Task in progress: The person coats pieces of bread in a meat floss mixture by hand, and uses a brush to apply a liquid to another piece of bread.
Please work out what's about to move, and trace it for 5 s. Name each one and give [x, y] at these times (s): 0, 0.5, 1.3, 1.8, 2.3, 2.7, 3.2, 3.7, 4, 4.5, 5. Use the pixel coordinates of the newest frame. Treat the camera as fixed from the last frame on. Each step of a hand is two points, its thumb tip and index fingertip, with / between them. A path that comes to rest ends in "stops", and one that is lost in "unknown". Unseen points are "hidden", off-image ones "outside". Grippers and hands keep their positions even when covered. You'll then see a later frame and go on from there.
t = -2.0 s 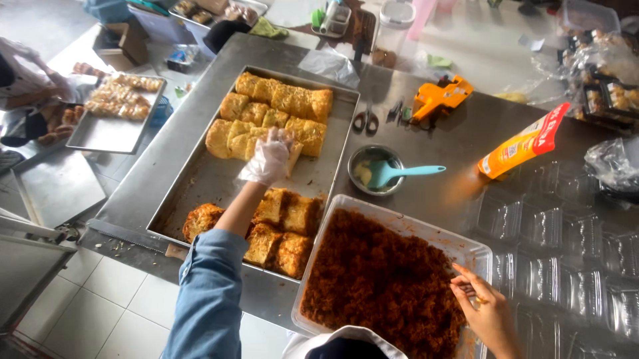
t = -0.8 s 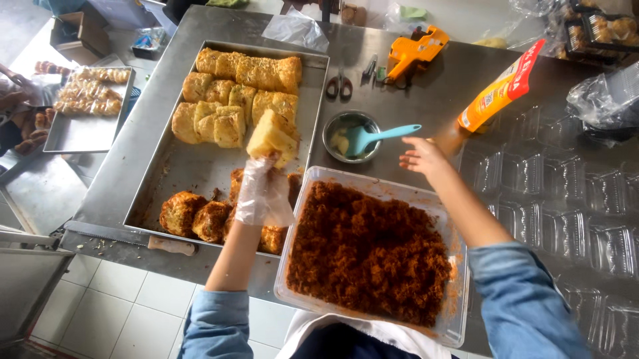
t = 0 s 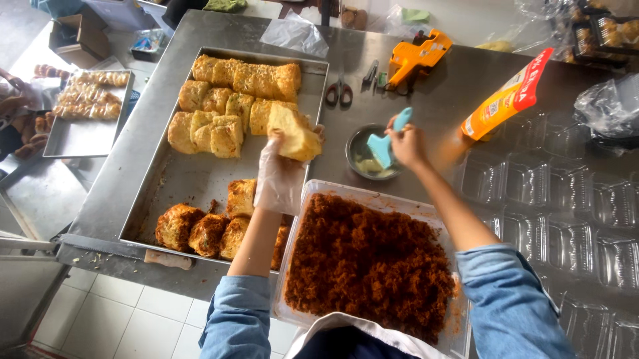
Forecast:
light blue silicone brush: [387, 140] [398, 146] [387, 189] [420, 135] [395, 152] [436, 135] [426, 138] [410, 151] [402, 163] [421, 154] [421, 163]
yellow bread roll piece: [295, 133] [341, 141] [333, 167] [331, 160] [337, 155] [350, 150] [351, 156] [341, 151] [334, 147] [343, 157] [343, 161]
left hand: [276, 128]/[290, 125] [308, 134]/[337, 126] [317, 155]/[334, 143] [308, 150]/[319, 145] [310, 143]/[327, 139] [336, 137]/[341, 133] [344, 158]/[349, 137] [340, 138]/[334, 134] [323, 129]/[334, 131] [329, 135]/[343, 135] [329, 138]/[333, 137]
right hand: [388, 131]/[388, 129] [426, 118]/[432, 113] [408, 132]/[410, 127] [428, 107]/[430, 105] [386, 146]/[385, 144] [440, 112]/[443, 108] [428, 115]/[431, 111] [422, 130]/[424, 127] [409, 143]/[411, 142] [424, 129]/[424, 129] [426, 144]/[428, 140]

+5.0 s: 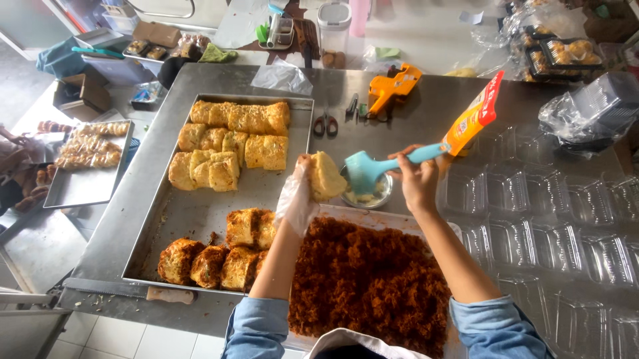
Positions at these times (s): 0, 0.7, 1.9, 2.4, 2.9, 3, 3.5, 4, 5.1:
light blue silicone brush: [386, 165] [349, 172] [363, 135] [359, 154] [368, 180] [370, 180] [402, 145] [380, 147] [376, 173]
yellow bread roll piece: [326, 177] [312, 160] [343, 160] [311, 158] [315, 163] [315, 161] [328, 168] stops
left hand: [311, 156]/[315, 157] [285, 163]/[303, 157] [344, 187]/[325, 110] [310, 158]/[308, 144] [322, 166]/[305, 143] [322, 166]/[305, 144] [340, 178]/[320, 146] [346, 184]/[333, 150] [339, 182]/[325, 149]
right hand: [398, 154]/[399, 150] [355, 182]/[349, 176] [366, 141]/[340, 139] [359, 147]/[358, 146] [364, 170]/[363, 166] [366, 174]/[366, 170] [422, 130]/[427, 124] [398, 132]/[405, 127] [377, 168]/[376, 169]

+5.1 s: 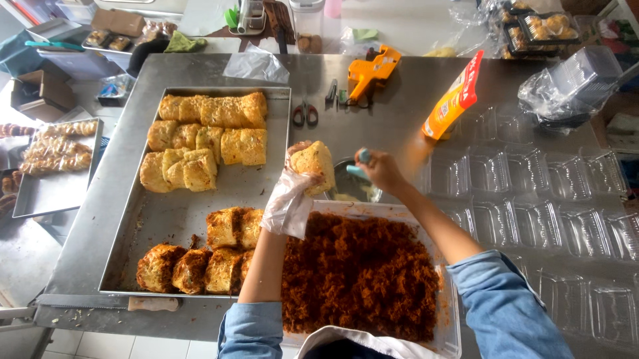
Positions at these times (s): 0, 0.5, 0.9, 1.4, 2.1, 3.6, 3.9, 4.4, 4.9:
light blue silicone brush: [360, 166] [389, 144] [388, 133] [383, 143] [397, 133] [421, 180] [445, 181] [348, 161] [347, 162]
yellow bread roll piece: [313, 167] [317, 168] [330, 166] [329, 167] [332, 175] [313, 236] stops
yellow bread roll piece: [200, 171] [200, 171] [200, 171] [200, 171] [200, 171] [200, 171] [200, 171] [200, 161] [214, 174]
left hand: [322, 180]/[306, 146] [321, 179]/[309, 148] [335, 168]/[324, 144] [338, 168]/[330, 143] [327, 164]/[330, 157] [316, 247]/[311, 226] [224, 184]/[206, 145] [188, 178]/[192, 160] [206, 180]/[218, 154]
right hand: [361, 161]/[360, 162] [410, 130]/[418, 124] [409, 122]/[420, 117] [403, 133]/[412, 129] [417, 125]/[425, 122] [444, 174]/[456, 171] [468, 177]/[479, 176] [348, 151]/[349, 151] [347, 153]/[347, 152]

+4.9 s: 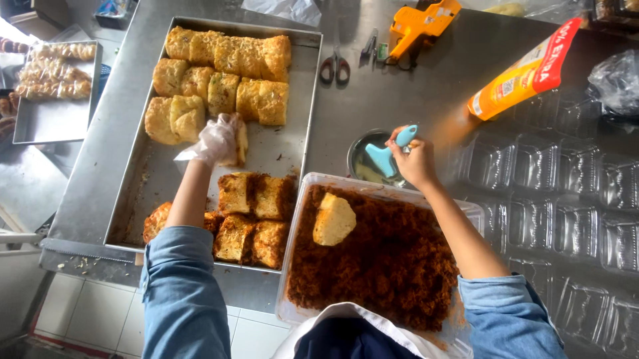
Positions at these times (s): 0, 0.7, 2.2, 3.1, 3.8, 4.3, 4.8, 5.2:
light blue silicone brush: [389, 152] [387, 153] [445, 144] [407, 152] [396, 161] [411, 142] [409, 143] [429, 114]
yellow bread roll piece: [232, 140] [272, 110] [369, 132] [349, 130] [350, 131] [337, 129] [331, 132] [348, 140]
left hand: [224, 146]/[238, 117] [272, 127]/[262, 102] [406, 156]/[367, 109] [374, 147]/[325, 109] [378, 150]/[332, 109] [373, 144]/[328, 112] [371, 144]/[318, 119] [377, 149]/[345, 124]
right hand: [391, 140]/[391, 139] [383, 144]/[385, 145] [475, 135]/[486, 132] [413, 142]/[413, 138] [408, 161]/[409, 160] [435, 137]/[441, 138] [431, 136]/[434, 138] [456, 113]/[467, 112]

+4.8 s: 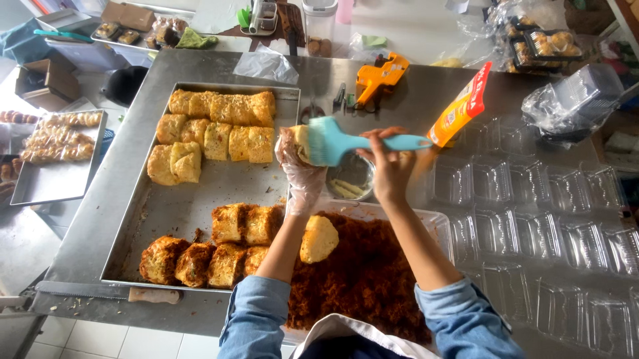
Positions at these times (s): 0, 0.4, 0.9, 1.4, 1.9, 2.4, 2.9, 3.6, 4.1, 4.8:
light blue silicone brush: [357, 143] [371, 122] [354, 164] [367, 137] [370, 141] [360, 145] [387, 144] [334, 185] [385, 148] [372, 145]
yellow bread roll piece: [301, 145] [315, 151] [304, 147] [306, 148] [311, 148] [302, 144] [336, 150] [315, 153] [312, 153] [314, 157]
left hand: [335, 155]/[289, 133] [342, 161]/[311, 137] [329, 155]/[280, 134] [331, 156]/[284, 136] [331, 155]/[289, 130] [337, 154]/[297, 131] [350, 171]/[320, 135] [307, 159]/[286, 137] [302, 153]/[285, 134] [316, 159]/[286, 135]
right hand: [372, 135]/[375, 137] [389, 119]/[398, 118] [356, 155]/[356, 154] [372, 132]/[374, 130] [382, 134]/[386, 135] [378, 142]/[382, 142] [405, 138]/[412, 140] [330, 181]/[331, 180] [401, 138]/[406, 133] [392, 136]/[395, 137]

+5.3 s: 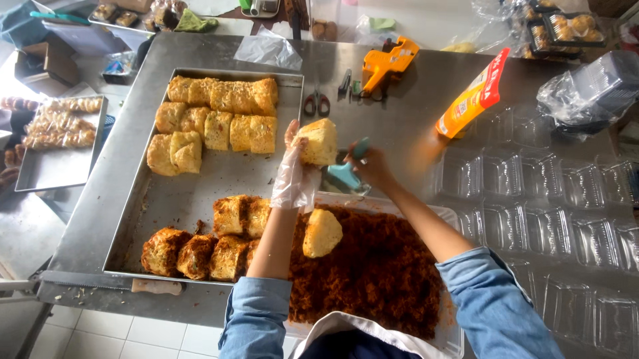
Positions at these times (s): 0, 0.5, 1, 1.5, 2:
light blue silicone brush: [350, 168] [385, 140] [382, 121] [374, 142] [371, 160]
left hand: [303, 141]/[294, 122] [302, 141]/[296, 123] [313, 150]/[309, 123] [301, 138]/[296, 127] [310, 146]/[293, 126]
right hand: [348, 157]/[348, 153] [399, 128]/[404, 124] [400, 111]/[405, 111] [394, 134]/[397, 134] [389, 153]/[393, 153]

